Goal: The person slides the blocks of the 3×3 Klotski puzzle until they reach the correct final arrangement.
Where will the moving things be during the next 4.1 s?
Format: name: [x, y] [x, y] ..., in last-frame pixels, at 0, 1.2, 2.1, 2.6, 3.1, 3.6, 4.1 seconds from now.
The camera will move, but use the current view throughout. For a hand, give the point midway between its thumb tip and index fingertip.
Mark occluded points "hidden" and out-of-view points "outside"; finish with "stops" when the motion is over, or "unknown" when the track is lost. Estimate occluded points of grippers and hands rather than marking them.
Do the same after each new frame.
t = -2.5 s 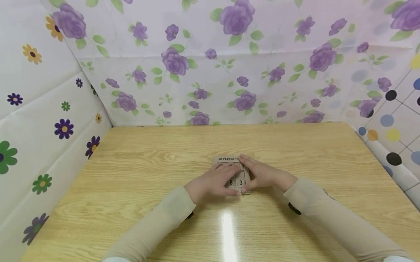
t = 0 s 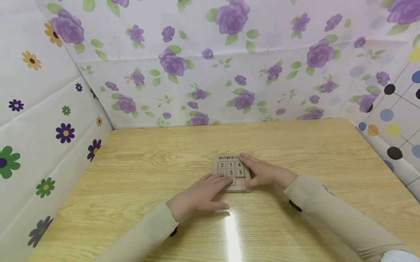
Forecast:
wooden number tile 7: [222, 172] [222, 172] [222, 172] [223, 173] [222, 177] [222, 181] [222, 181]
wooden number tile 8: [232, 181] [241, 181] stops

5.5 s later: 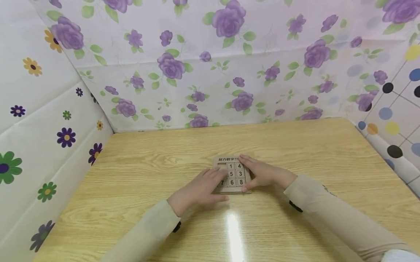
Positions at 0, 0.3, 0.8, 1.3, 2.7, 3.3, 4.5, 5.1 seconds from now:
wooden number tile 1: [231, 166] [230, 166] [226, 166] [222, 166] [222, 166] [222, 166] [222, 174] [222, 174]

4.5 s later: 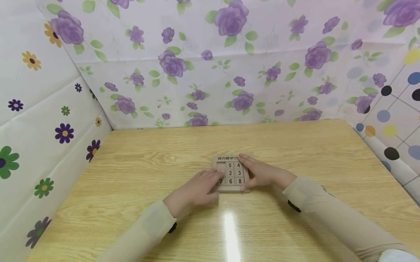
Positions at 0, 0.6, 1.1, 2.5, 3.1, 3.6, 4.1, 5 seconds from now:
wooden number tile 4: [238, 165] [238, 165] [238, 165] [235, 165] [230, 166] stops
left hand: [219, 181] [226, 171] [222, 171] [229, 169] [222, 170] [221, 170] [223, 172] [232, 172]

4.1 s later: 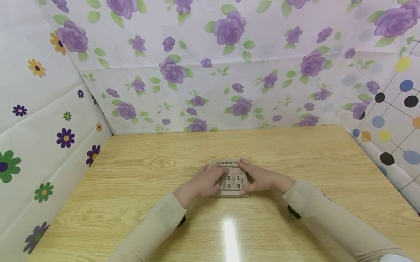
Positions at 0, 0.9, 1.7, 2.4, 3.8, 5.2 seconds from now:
wooden number tile 2: [229, 178] hidden hidden [229, 178] [238, 178] [238, 178]
left hand: [222, 176] [231, 176] [226, 183] [225, 182] [225, 184] [221, 177]

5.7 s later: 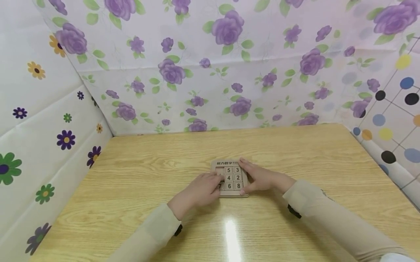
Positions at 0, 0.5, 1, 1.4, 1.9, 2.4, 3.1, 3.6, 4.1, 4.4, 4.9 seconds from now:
wooden number tile 2: [238, 178] [238, 178] [238, 178] [238, 178] [238, 178] [238, 178] [238, 178] [237, 178] [229, 178] hidden hidden
left hand: [220, 181] [221, 177] [228, 183] [221, 184] [222, 180] [226, 177] [227, 178] [232, 184] [225, 183] [226, 180] [232, 181]

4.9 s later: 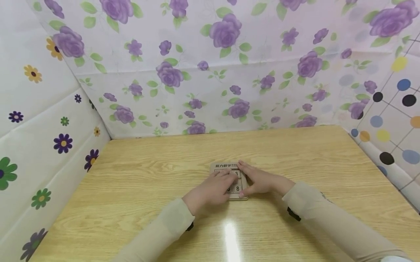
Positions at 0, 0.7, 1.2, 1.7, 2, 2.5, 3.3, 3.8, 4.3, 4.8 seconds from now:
wooden number tile 5: [227, 172] [227, 172] [231, 173] [235, 172] stops
left hand: [231, 184] [230, 187] [229, 179] [234, 180] [232, 181] [225, 188] [224, 181] [217, 184] [223, 184] [228, 184]

